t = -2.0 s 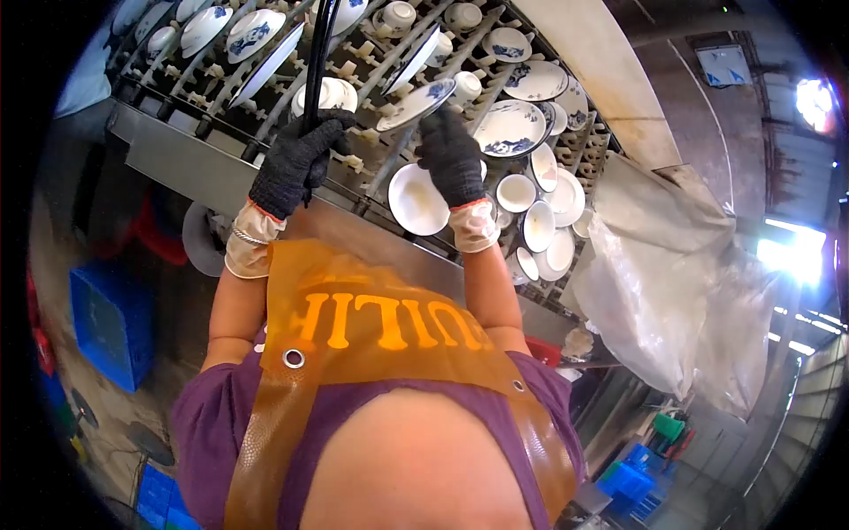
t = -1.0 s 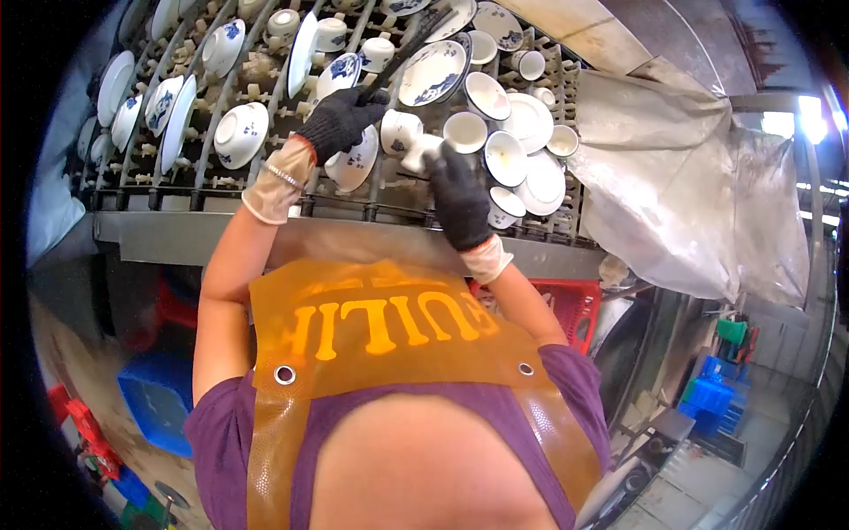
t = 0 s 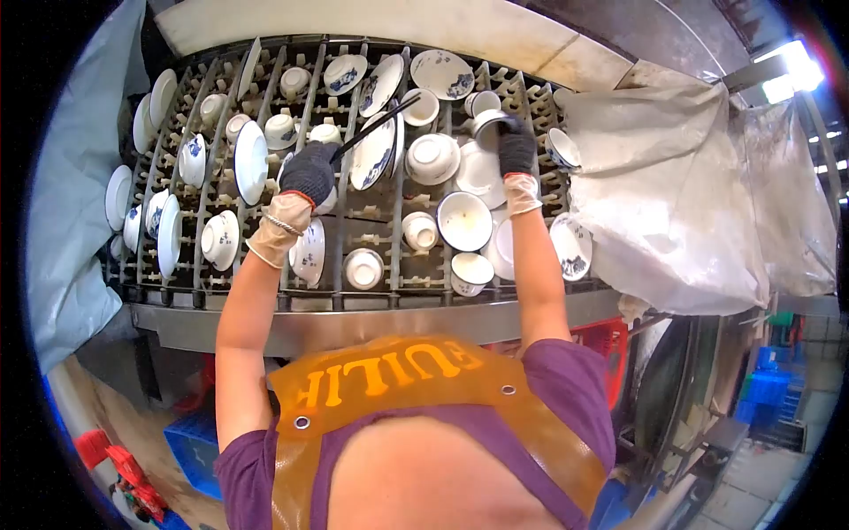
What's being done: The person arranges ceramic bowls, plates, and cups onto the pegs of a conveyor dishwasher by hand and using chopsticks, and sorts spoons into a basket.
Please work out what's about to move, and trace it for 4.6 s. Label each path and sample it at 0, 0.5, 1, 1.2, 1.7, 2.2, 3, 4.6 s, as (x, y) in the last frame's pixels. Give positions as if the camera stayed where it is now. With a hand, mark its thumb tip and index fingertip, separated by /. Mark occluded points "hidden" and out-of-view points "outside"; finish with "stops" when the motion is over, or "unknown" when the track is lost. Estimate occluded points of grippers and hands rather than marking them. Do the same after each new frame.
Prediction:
bunch of black chopsticks: (371, 127) (435, 61) (495, 71) (492, 55) (484, 19) (447, 16) (442, 93) hidden
large blue-rimmed plate: (373, 150) (285, 190) stops
blue-patterned plate: (480, 172) (480, 172) (480, 172) (480, 172) (480, 172) (480, 172) (494, 157) (486, 128)
blue-patterned plate: (442, 74) (442, 74) (442, 74) (439, 71) (463, 72) hidden hidden hidden
left hand: (331, 161)/(333, 155) (442, 119)/(445, 111) (472, 97)/(463, 82) (464, 100)/(464, 87) (484, 45)/(468, 39) (469, 33)/(463, 44) (423, 135)/(421, 134) unknown
right hand: (504, 123)/(505, 109) (499, 98)/(500, 87) (554, 116)/(557, 111) (544, 137)/(550, 128) (545, 92)/(552, 86) (467, 81)/(472, 73) (512, 159)/(506, 124) unknown

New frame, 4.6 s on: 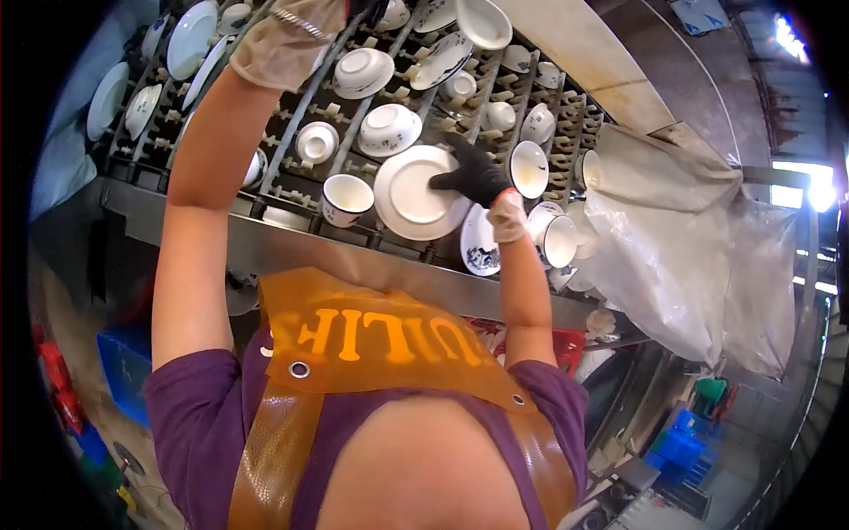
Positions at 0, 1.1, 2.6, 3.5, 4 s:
bunch of black chopsticks: hidden (383, 102) (319, 154) (294, 188) (324, 193)
white ceramic spoon: hidden hidden (367, 258) (359, 273) (380, 277)
large blue-rimmed plate: (482, 241) (486, 233) (479, 215) stops
blue-patterned bowl: hidden (557, 242) (534, 246) (511, 241) (511, 241)
small blue-rimmed bowl: hidden (597, 179) (597, 179) (592, 167) (560, 146)

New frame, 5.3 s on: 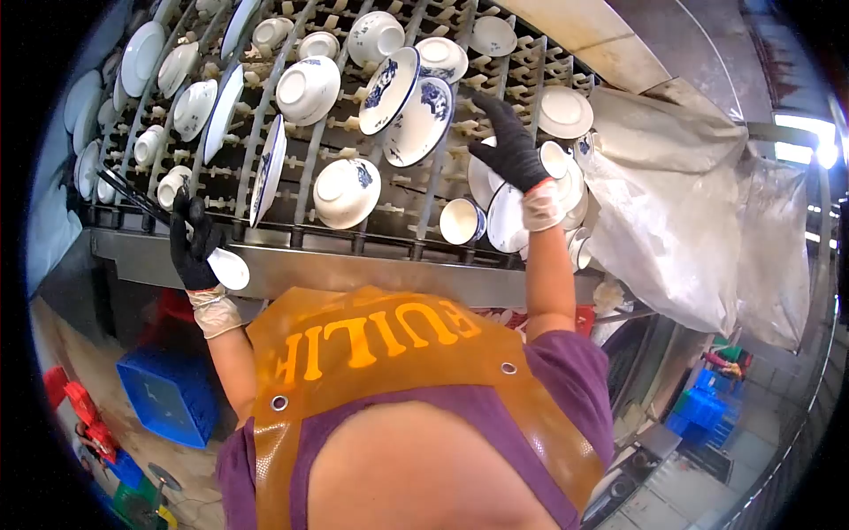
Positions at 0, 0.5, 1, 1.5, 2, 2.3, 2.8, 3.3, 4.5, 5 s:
bunch of black chopsticks: (139, 199) (157, 197) (166, 196) (172, 210) (195, 232) hidden hidden hidden hidden hidden
white ceramic spoon: (227, 268) (244, 268) (259, 270) (265, 267) (280, 269) (285, 269) (290, 275) (323, 276) (401, 276) (392, 276)
blue-patterned plate: (488, 172) (506, 156) (486, 95) stops
blue-rimmed cup: (462, 221) (462, 221) (465, 224) (453, 200) stops
large blue-rimmed plate: (508, 219) (508, 219) (508, 219) (508, 219) (529, 223) (515, 188) stops
small white cup: hidden hidden (548, 162) (543, 155) (517, 119) stops
small blue-patterned plate: (564, 111) (564, 111) (564, 111) (564, 111) (564, 111) (564, 111) (562, 95) (538, 64) stops
blue-patterned plate: hidden hidden hidden hidden hidden hidden hidden (570, 205) (570, 205) (612, 165)
left hand: (175, 215)/(183, 188) (194, 216)/(204, 193) (209, 217)/(218, 195) (209, 221)/(219, 195) (217, 233)/(226, 208) (227, 238)/(225, 215) (224, 247)/(227, 227) (258, 243)/(263, 217) (350, 243)/(351, 214) (341, 245)/(340, 222)
right hand: (473, 146)/(473, 104) (529, 151)/(513, 141) (474, 213)/(465, 196) (534, 163)/(550, 138) (530, 195)/(529, 179) (557, 171)/(559, 161) (569, 91)/(579, 76) (569, 131)/(586, 110) (572, 167)/(573, 144) (618, 176)/(615, 160)

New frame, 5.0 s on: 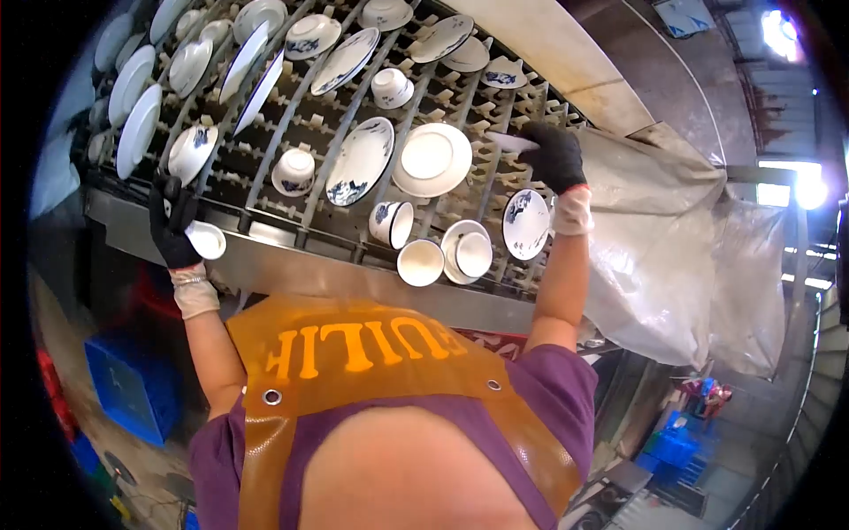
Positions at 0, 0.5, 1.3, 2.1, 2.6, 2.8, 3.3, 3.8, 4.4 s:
bunch of black chopsticks: hidden hidden (446, 233) (448, 154) (464, 154) (482, 230) (516, 264) (468, 193) (435, 224)
white ceramic spoon: (204, 238) (221, 243) (399, 240) hidden hidden hidden hidden (457, 289) (446, 316)
blue-patterned plate: (431, 159) (434, 159) (439, 119) (439, 119) (439, 119) (439, 119) (439, 119) hidden hidden
blue-patterned plate: (511, 140) (490, 120) stops
blue-rimmed cup: (390, 223) (390, 223) hidden (394, 213) (409, 188) (410, 179) stops
blue-rimmed cup: (421, 262) (421, 262) (421, 262) (421, 262) (421, 262) (429, 250) (463, 287) (482, 252) (482, 252)
blue-patterned bowl: (464, 252) (464, 252) (462, 255) (468, 223) (454, 234) stops
blue-patterned plate: (525, 223) (525, 223) (525, 223) (525, 223) (524, 216) (524, 193) (514, 170) stops
left hand: (158, 195)/(163, 175) (170, 200)/(175, 174) (391, 253)/(411, 227) (410, 197)/(404, 189) (428, 177)/(433, 161) (429, 260)/(448, 230) (475, 291)/(483, 272) (482, 224)/(485, 223) (449, 268)/(456, 256)
right hand: (519, 155)/(517, 134) (444, 157)/(467, 124) (471, 244)/(471, 225) (487, 242)/(488, 231) (539, 206)/(550, 199) (560, 190)/(565, 185) (480, 306)/(478, 276) (547, 209)/(557, 200) (559, 165)/(569, 161)

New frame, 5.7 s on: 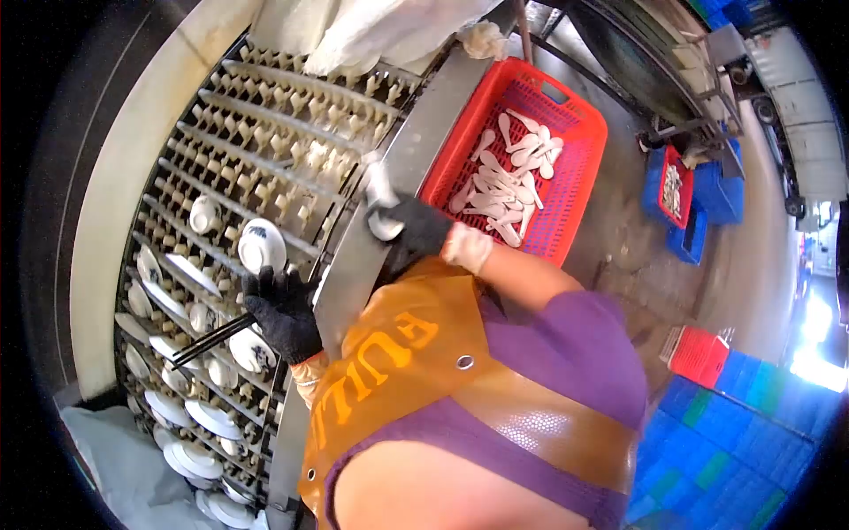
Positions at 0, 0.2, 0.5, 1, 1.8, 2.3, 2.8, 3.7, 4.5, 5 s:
bunch of black chopsticks: (219, 338) (249, 299) (258, 265) (256, 296) (297, 211) (436, 116) hidden hidden hidden hidden
white ceramic spoon: (382, 212) (483, 160) hidden hidden hidden hidden hidden hidden hidden hidden
blue-rimmed bowl: (261, 246) (236, 278) stops
blue-patterned bowl: hidden hidden hidden hidden hidden hidden hidden hidden (393, 58) (296, 181)
left hand: (248, 301)/(252, 276) (264, 283)/(269, 266) (298, 266)/(309, 253) (293, 279)/(296, 261) (366, 224)/(366, 212) (416, 199)/(421, 180) (416, 172)/(419, 160) (396, 171)/(395, 158) (325, 200)/(309, 193) (316, 192)/(289, 188)
right hand: (378, 224)/(372, 216) (479, 160)/(467, 159) (377, 118)/(379, 107) (288, 69)/(281, 63) (334, 243)/(331, 248) (420, 130)/(412, 127) (711, 35)/(708, 32) (380, 133)/(375, 128) (394, 85)/(385, 67) (324, 98)/(315, 88)

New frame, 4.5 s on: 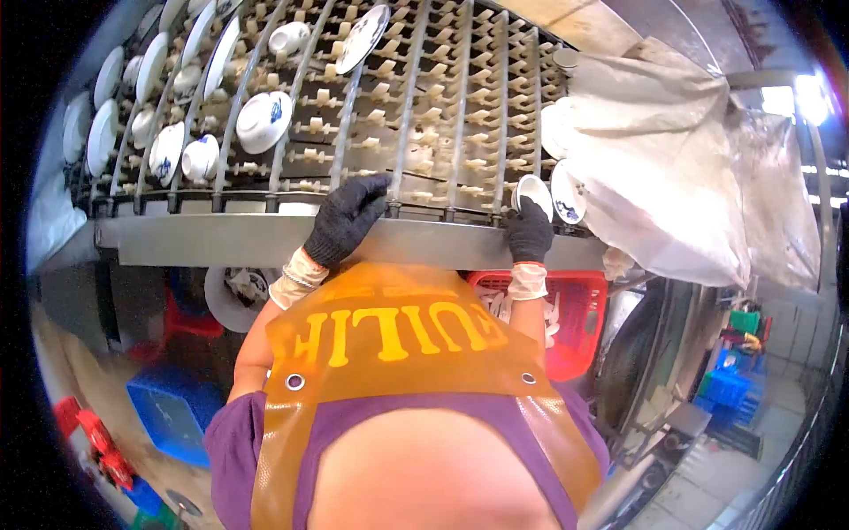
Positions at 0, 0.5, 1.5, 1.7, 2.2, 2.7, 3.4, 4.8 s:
blue-patterned bowl: (533, 199) (385, 154) stops
large blue-rimmed plate: (568, 192) (568, 192) (568, 192) (568, 192) (399, 84) (410, 33) (421, 32) (459, 52)
small blue-patterned plate: hidden hidden (578, 67) (570, 57) (505, 21) (466, 22) stops
small white cup: hidden (549, 56) (549, 56) (549, 56) (549, 56) (546, 49) (518, 48) (518, 48)
blue-patterned plate: (558, 129) (558, 129) (558, 129) (558, 129) (558, 129) (558, 129) (562, 134) (545, 83)
blue-patterned plate: hidden hidden hidden hidden hidden hidden (580, 115) (552, 150)
left hand: (379, 202)/(381, 181) (382, 183)/(378, 153) (317, 205)/(312, 180) (309, 209)/(302, 185) (426, 111)/(440, 98) (411, 47)/(403, 28) (414, 53)/(401, 35) (509, 187)/(514, 170)
right hand: (509, 211)/(523, 195) (477, 150)/(485, 137) (524, 76)/(521, 58) (552, 66)/(568, 53) (515, 34)/(510, 30) (531, 47)/(551, 38) (568, 131)/(579, 117) (566, 157)/(564, 148)

